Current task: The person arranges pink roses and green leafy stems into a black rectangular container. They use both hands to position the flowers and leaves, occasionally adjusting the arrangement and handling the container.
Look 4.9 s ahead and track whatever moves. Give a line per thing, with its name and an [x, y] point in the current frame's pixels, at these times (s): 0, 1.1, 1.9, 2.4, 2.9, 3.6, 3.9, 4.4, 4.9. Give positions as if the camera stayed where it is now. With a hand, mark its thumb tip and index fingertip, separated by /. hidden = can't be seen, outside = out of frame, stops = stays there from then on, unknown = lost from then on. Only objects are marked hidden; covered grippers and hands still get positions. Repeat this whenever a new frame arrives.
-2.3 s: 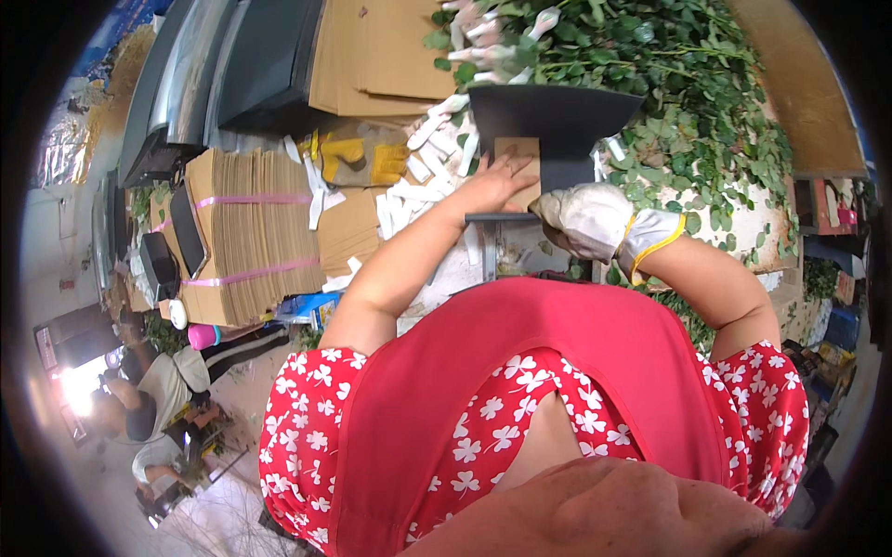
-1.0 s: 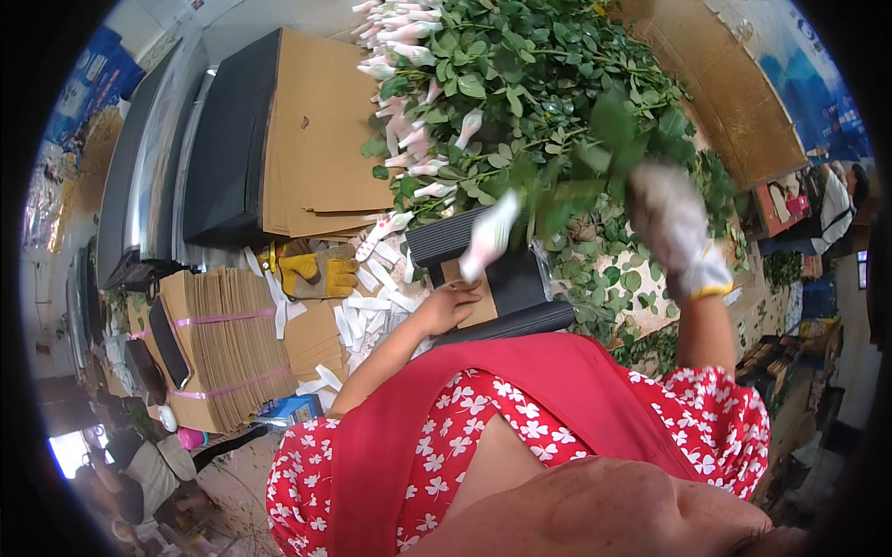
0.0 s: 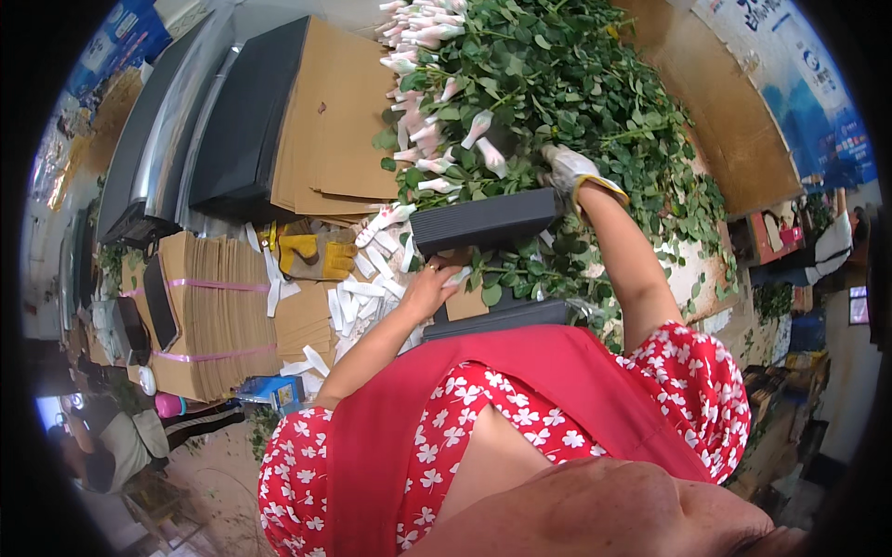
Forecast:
pink rose with leafy stem: [537, 153] [501, 287] hidden hidden hidden hidden hidden hidden hidden
pink rose with leafy stem: hidden [515, 187] [539, 260] [508, 279] hidden hidden hidden hidden hidden
pink rose with leafy stem: hidden hidden hidden hidden hidden [532, 127] [569, 130] [510, 285] hidden
left hand: [450, 291]/[452, 269] [446, 321]/[455, 306] [449, 327]/[456, 296] [455, 319]/[457, 297] [444, 311]/[446, 301] [450, 312]/[449, 284] [452, 308]/[452, 284] [449, 312]/[446, 288] [450, 299]/[448, 288]
right hand: [544, 167]/[541, 145] [525, 295]/[515, 288] [582, 246]/[574, 224] [553, 273]/[542, 264] [556, 275]/[558, 251] [571, 132]/[562, 124] [665, 173]/[659, 162] [572, 219]/[566, 202] [585, 116]/[583, 102]

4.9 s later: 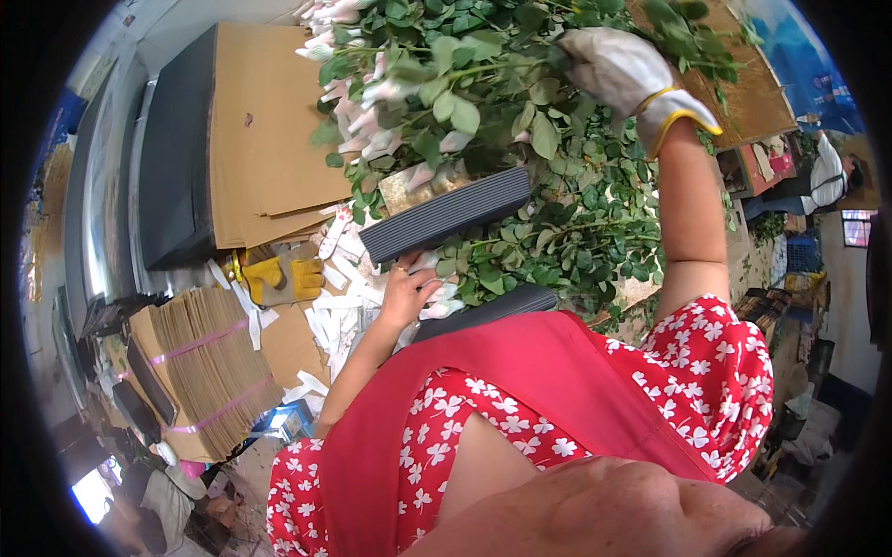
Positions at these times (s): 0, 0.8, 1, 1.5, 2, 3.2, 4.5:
pink rose with leafy stem: [509, 67] [498, 78] [507, 14] [525, 101] [540, 237] [454, 258] hidden
left hand: [438, 285]/[434, 274] [433, 286]/[430, 272] [433, 284]/[429, 271] [437, 283]/[431, 255] [434, 282]/[429, 254] [430, 263]/[423, 265] [371, 323]/[365, 301]
right hand: [570, 69]/[566, 53] [538, 82]/[533, 79] [528, 15]/[510, 1] outside [577, 208]/[547, 198] [483, 285]/[450, 256] [481, 284]/[444, 255]

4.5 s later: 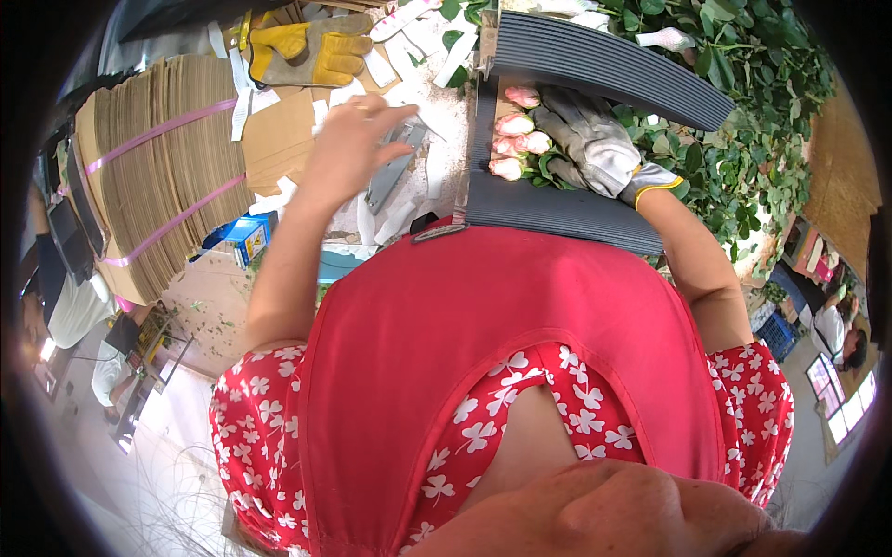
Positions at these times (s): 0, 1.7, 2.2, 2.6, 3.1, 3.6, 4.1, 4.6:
pink rose with leafy stem: hidden [626, 137] [763, 279] hidden hidden hidden hidden hidden
left hand: [408, 146]/[411, 115] [512, 127]/[537, 105] [511, 135]/[542, 105] [513, 140]/[541, 107] [520, 159]/[535, 125] [515, 157]/[523, 119] stops
right hand: [558, 161]/[533, 105] [654, 160]/[656, 161] [775, 280]/[792, 258] [660, 197]/[657, 156] [577, 127]/[557, 98] [532, 174]/[539, 172] [541, 150]/[542, 138] [552, 112]/[548, 98]

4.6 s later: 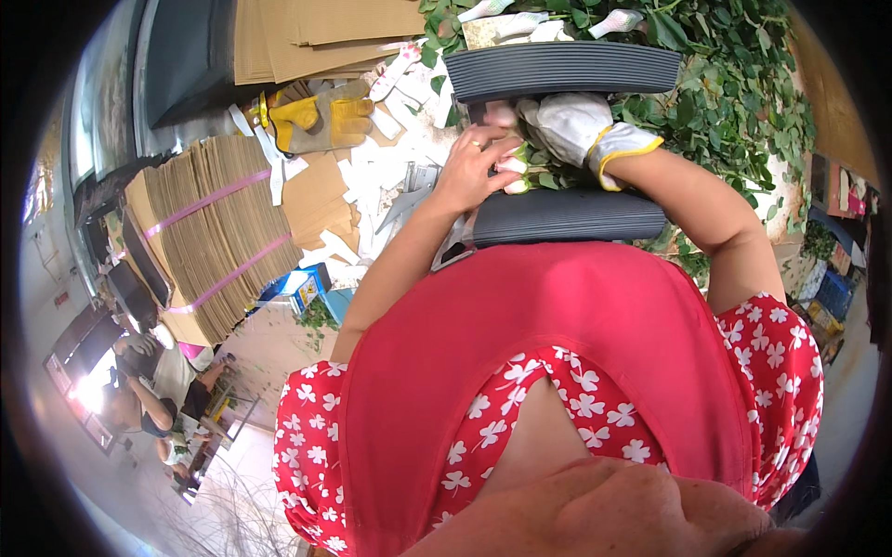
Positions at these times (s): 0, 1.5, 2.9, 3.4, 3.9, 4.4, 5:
pink rose with leafy stem: hidden [612, 20] hidden [544, 144] [565, 122] [522, 109] [545, 105]
left hand: [516, 176]/[517, 144] [507, 155]/[511, 123] [507, 145]/[510, 115] [513, 150]/[519, 118] [508, 124]/[517, 116] [509, 144]/[518, 123] [416, 165]/[406, 141]
right hand: [539, 125]/[534, 114] [640, 30]/[631, 19] unknown

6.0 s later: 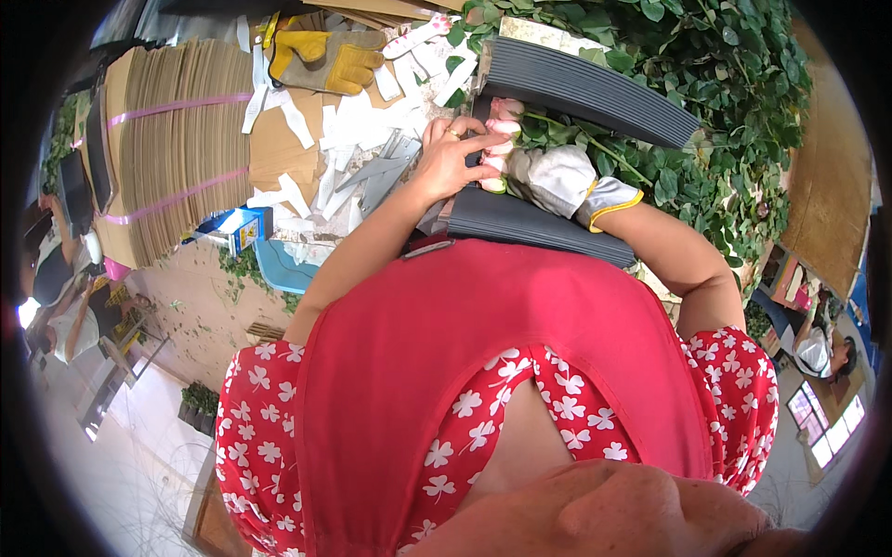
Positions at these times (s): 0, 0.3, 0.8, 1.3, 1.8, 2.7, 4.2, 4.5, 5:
black corrugated sheet: outside outside outside outside outside [602, 95] [592, 86] [576, 87] [576, 87]
small brown cardboard piece: hidden hidden hidden hidden hidden hidden [527, 163] [526, 159] [549, 122]
left hand: [491, 175]/[502, 142] [493, 175]/[503, 142] [496, 176]/[507, 143] [501, 171]/[511, 140] [511, 172]/[520, 139] [501, 164]/[491, 128] [512, 168]/[531, 130] [464, 153]/[474, 135] [475, 186]/[529, 131]
right hand: [523, 175]/[527, 167] [519, 169]/[523, 162] [525, 137]/[520, 117] [550, 108]/[543, 73] outside [547, 176]/[525, 144] [559, 150]/[560, 157] [538, 152]/[547, 167] [520, 157]/[531, 154]

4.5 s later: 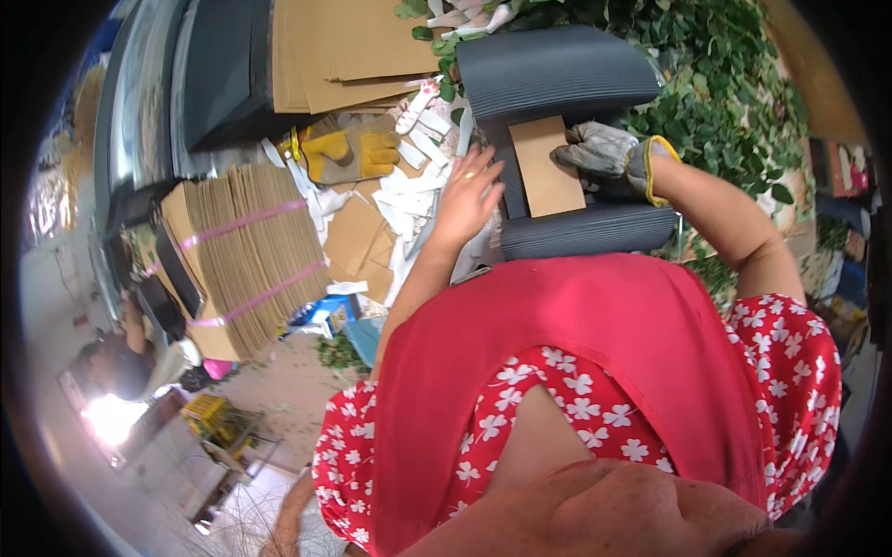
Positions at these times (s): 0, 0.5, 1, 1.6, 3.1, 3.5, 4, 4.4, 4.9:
small brown cardboard piece: [546, 167] [553, 128] [552, 138] stops
pink rose with leafy stem: hidden hidden outside [729, 106] [565, 201] stops
pair of pink roses with leafy stems: hidden hidden hidden [646, 9] [581, 158] [571, 162] [549, 164] [594, 170] [594, 170]
left hand: [500, 185]/[501, 166] [521, 211]/[545, 144] [541, 198]/[549, 188] [534, 168]/[543, 150] [526, 212]/[539, 191] [530, 222]/[534, 207] [525, 214]/[532, 182] [520, 196]/[534, 187] [522, 197]/[528, 161]
right hand: [559, 158]/[574, 168] [549, 170]/[558, 163] outside [762, 121]/[760, 109] [604, 165]/[594, 147] [594, 183]/[571, 172] [569, 163]/[554, 153] [657, 174]/[652, 148] outside

